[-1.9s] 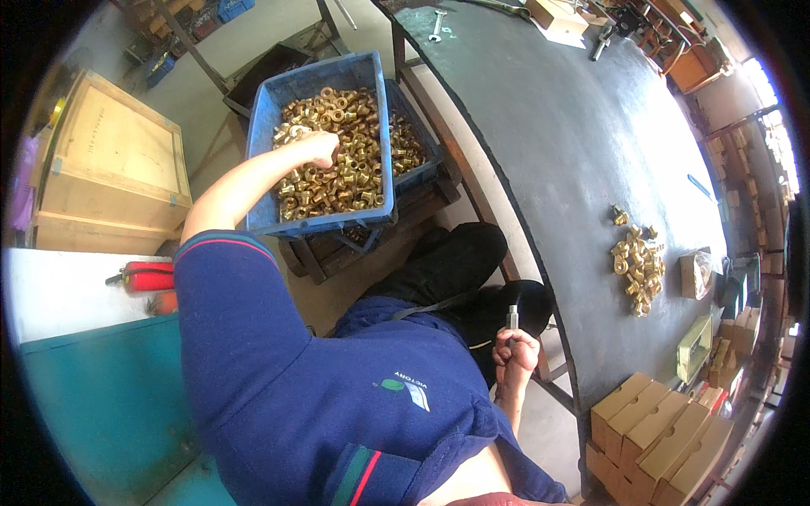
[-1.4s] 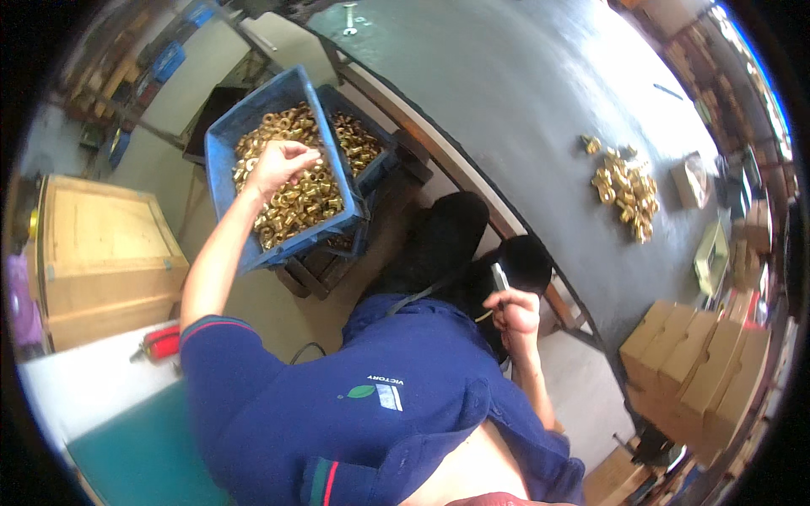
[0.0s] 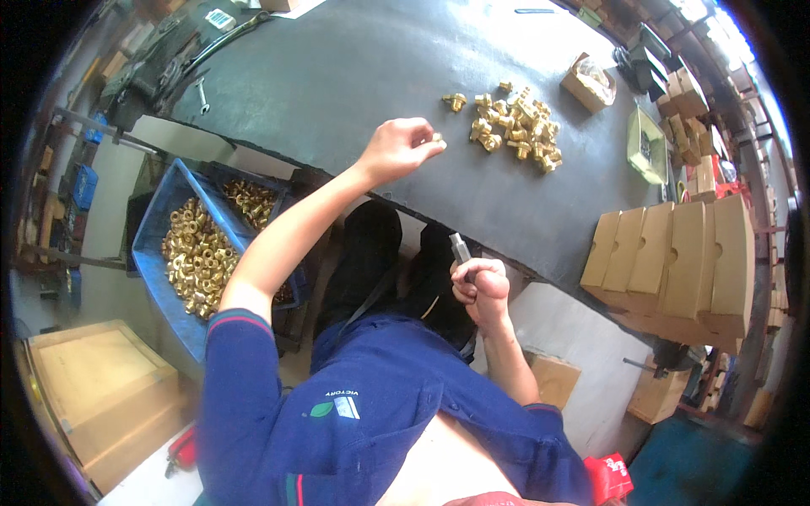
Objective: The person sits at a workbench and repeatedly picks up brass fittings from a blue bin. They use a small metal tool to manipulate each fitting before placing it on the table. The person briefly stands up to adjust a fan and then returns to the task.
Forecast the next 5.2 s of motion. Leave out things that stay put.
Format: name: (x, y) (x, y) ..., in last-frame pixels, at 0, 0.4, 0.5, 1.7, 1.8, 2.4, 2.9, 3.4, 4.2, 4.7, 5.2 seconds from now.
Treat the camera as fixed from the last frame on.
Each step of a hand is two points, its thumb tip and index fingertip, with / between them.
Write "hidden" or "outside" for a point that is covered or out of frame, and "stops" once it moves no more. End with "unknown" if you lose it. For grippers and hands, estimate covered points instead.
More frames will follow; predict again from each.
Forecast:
small steel hex tool: (463, 256) (466, 266) (465, 267) (431, 276) (423, 275) (408, 272) (416, 269) (457, 267) (448, 263) (443, 267) (439, 269)
brass fitting: (435, 139) (476, 103) hidden hidden hidden (468, 111) (468, 111) (468, 111) hidden hidden hidden
brass fitting: hidden hidden hidden (204, 230) (199, 223) (383, 249) (400, 251) (451, 102) hidden hidden hidden
left hand: (441, 147)/(433, 143) (486, 121)/(480, 105) (457, 130)/(454, 111) (208, 235)/(205, 231) (204, 227)/(201, 220) (378, 254)/(382, 249) (399, 255)/(402, 253) (459, 112)/(448, 113) (210, 227)/(209, 215) (232, 241)/(219, 247) (230, 246)/(226, 245)
right hand: (471, 280)/(455, 277) (480, 282)/(463, 284) (480, 281)/(464, 284) (445, 296)/(430, 295) (438, 298)/(421, 298) (412, 308)/(397, 300) (427, 294)/(412, 292) (462, 298)/(447, 291) (459, 286)/(443, 286) (455, 289)/(437, 288) (451, 290)/(432, 288)

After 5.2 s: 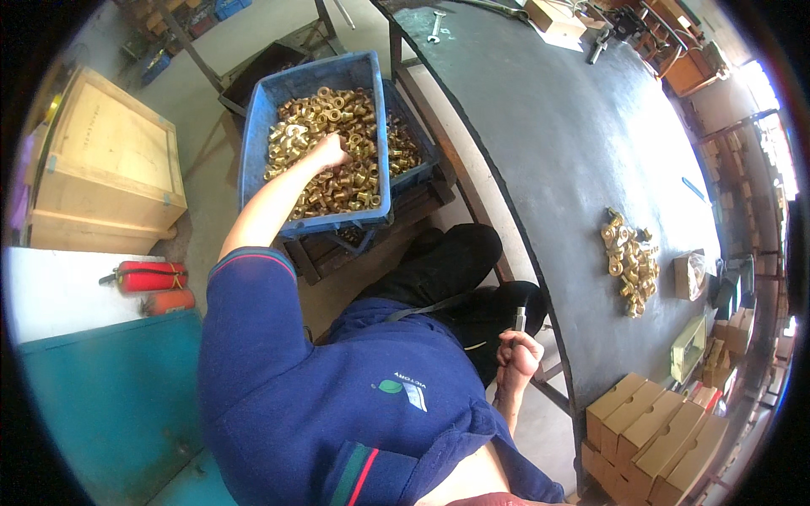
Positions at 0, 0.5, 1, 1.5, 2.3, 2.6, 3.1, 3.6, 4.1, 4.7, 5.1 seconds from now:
small steel hex tool: (519, 325) (520, 330) (515, 325) (514, 328) (504, 315) (510, 312) (538, 343) (532, 349) (516, 318) (510, 318) (509, 318)
brass fitting: hidden hidden hidden (348, 162) (511, 288) (518, 290) (624, 213) hidden hidden hidden hidden
left hand: (349, 158)/(344, 153) (355, 163)/(347, 158) (355, 164)/(350, 154) (353, 166)/(349, 160) (505, 289)/(509, 287) (510, 296)/(515, 292) (632, 217)/(620, 209) (608, 196)/(613, 181) (343, 172)/(349, 160) (331, 190)/(335, 185) (325, 184)/(327, 180)
right hand: (514, 346)/(504, 335) (513, 352)/(505, 338) (510, 347)/(500, 335) (508, 349)/(498, 336) (487, 343)/(483, 327) (504, 338)/(497, 324) (525, 364)/(521, 350) (523, 366)/(520, 353) (513, 340)/(504, 330) (503, 345)/(493, 330) (501, 345)/(491, 331)

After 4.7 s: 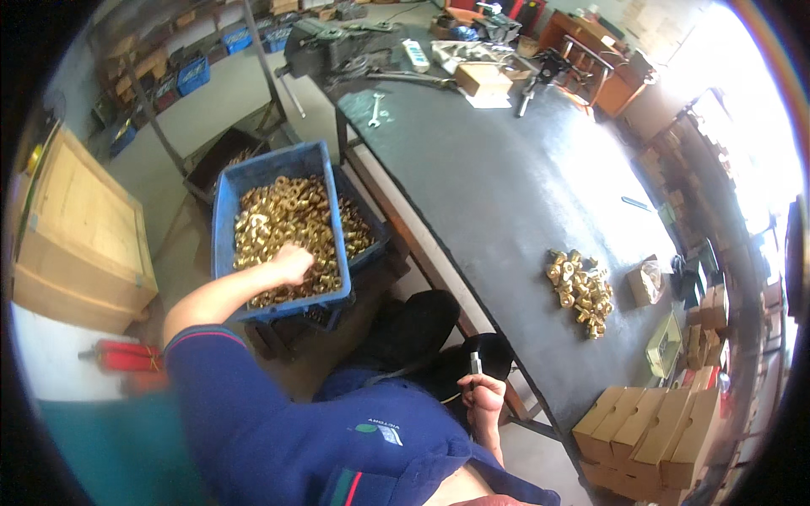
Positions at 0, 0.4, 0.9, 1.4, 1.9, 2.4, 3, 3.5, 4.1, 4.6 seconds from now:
small steel hex tool: (476, 368) (475, 369) (467, 360) (472, 359) (501, 374) (513, 394) (485, 366) (479, 377) (467, 371) (458, 357)
brass fitting: hidden hidden (462, 322) (472, 338) (567, 269) hidden hidden hidden hidden hidden
brass fitting: hidden hidden hidden hidden hidden hidden hidden hidden (311, 248) (455, 332)
left hand: (297, 274)/(299, 270) (291, 269)/(292, 265) (456, 325)/(454, 325) (466, 346)/(467, 343) (564, 275)/(553, 267) (583, 269)/(587, 262) (308, 261)/(316, 252) (315, 270)/(319, 264) (316, 248)/(314, 250) (451, 330)/(450, 334)
right hand: (475, 393)/(462, 382) (473, 393)/(461, 383) (459, 393)/(449, 381) (467, 384)/(456, 373) (491, 397)/(484, 385) (504, 413)/(499, 401) (485, 387)/(474, 379) (478, 399)/(465, 389) (466, 397)/(452, 386) (448, 389)/(439, 377)

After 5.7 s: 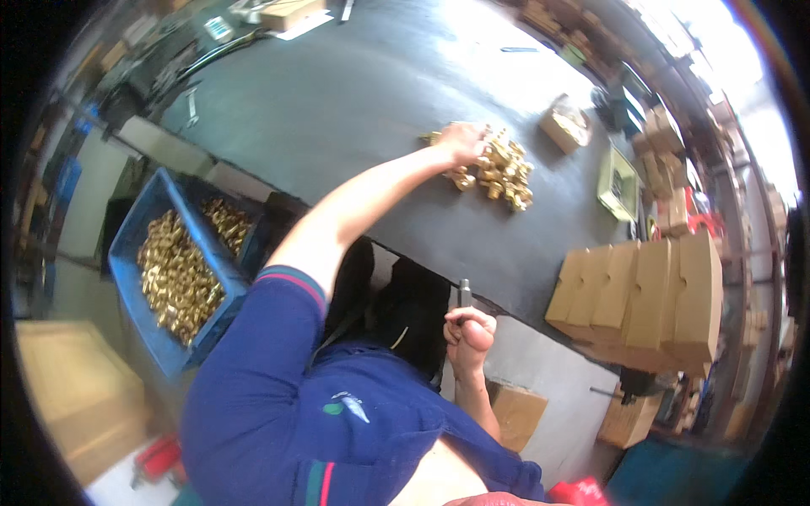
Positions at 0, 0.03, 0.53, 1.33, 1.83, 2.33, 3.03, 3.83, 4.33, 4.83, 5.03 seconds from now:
small steel hex tool: (464, 297) (463, 299) (434, 304) (404, 304) (360, 298) (375, 296) (445, 302) (407, 291) (400, 301) stops
brass fitting: hidden hidden hidden (202, 266) (322, 269) (364, 277) (476, 133) hidden hidden hidden hidden
left hand: (486, 150)/(482, 143) (486, 148)/(485, 137) (238, 200)/(241, 186) (204, 269)/(203, 268) (308, 272)/(316, 271) (357, 282)/(363, 281) (480, 145)/(474, 138) (204, 285)/(208, 273) (215, 301)/(218, 284) (216, 304)/(212, 303) (199, 296)/(198, 295)
right hand: (463, 322)/(452, 315) (463, 324)/(450, 317) (439, 327)/(425, 324) (415, 328)/(397, 324) (372, 337)/(354, 327) (381, 330)/(365, 318) (451, 324)/(436, 316) (419, 307)/(403, 305) (413, 316)/(397, 315) (408, 321)/(390, 318) (408, 321)/(390, 319)

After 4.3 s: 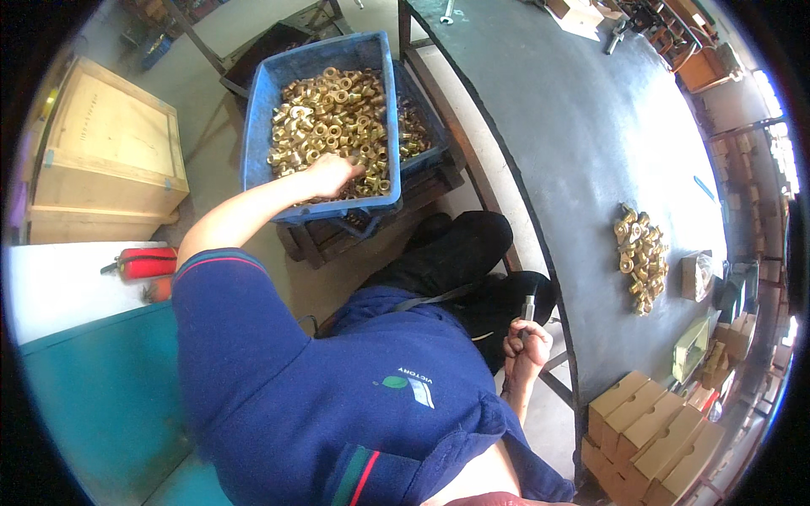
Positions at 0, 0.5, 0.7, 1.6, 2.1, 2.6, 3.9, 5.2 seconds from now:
small steel hex tool: (526, 314) (521, 310) (523, 313) (519, 304) (554, 314) (556, 326) (540, 318) (524, 317)
brass fitting: hidden hidden (342, 172) (529, 277) (569, 300) (593, 261) hidden hidden
left hand: (341, 183)/(354, 171) (339, 186)/(335, 183) (331, 168)/(329, 167) (526, 278)/(524, 280) (563, 299)/(560, 302) (594, 262)/(588, 268) (360, 117)/(371, 104) (321, 169)/(320, 159)
right hand: (526, 333)/(517, 324) (520, 334)/(511, 322) (519, 334)/(511, 323) (497, 330)/(499, 313) (533, 337)/(529, 326) (537, 343)/(535, 335) (530, 340)/(520, 329) (512, 340)/(504, 327)

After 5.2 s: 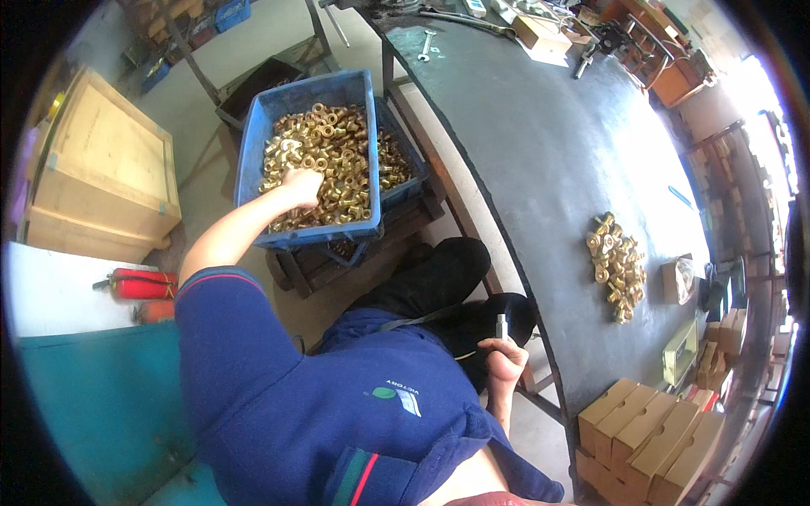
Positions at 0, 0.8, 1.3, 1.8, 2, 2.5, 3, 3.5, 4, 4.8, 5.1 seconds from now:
small steel hex tool: (502, 331) (491, 324) (496, 316) (521, 325) (528, 338) (521, 352) (507, 320) (500, 332) (483, 313) (473, 316) (507, 314)
brass fitting: hidden (370, 166) (501, 288) (544, 268) (594, 241) hidden hidden hidden hidden hidden hidden
brass fitting: hidden hidden hidden hidden hidden hidden hidden hidden (380, 160) (478, 295) (513, 294)
left hand: (309, 200)/(308, 190) (367, 173)/(369, 171) (496, 291)/(496, 292) (543, 270)/(538, 272) (601, 243)/(586, 239) (571, 215)/(576, 206) (332, 177)/(339, 172) (341, 171)/(343, 166) (378, 160)/(382, 162) (477, 295)/(473, 297) (512, 291)/(509, 294)
right hand: (493, 354)/(484, 342) (479, 352)/(471, 339) (477, 343)/(474, 330) (510, 352)/(504, 337) (516, 362)/(510, 351) (514, 371)/(510, 361) (503, 343)/(494, 336) (497, 354)/(489, 344) (473, 346)/(463, 331) (458, 345)/(452, 331) (498, 343)/(490, 331)

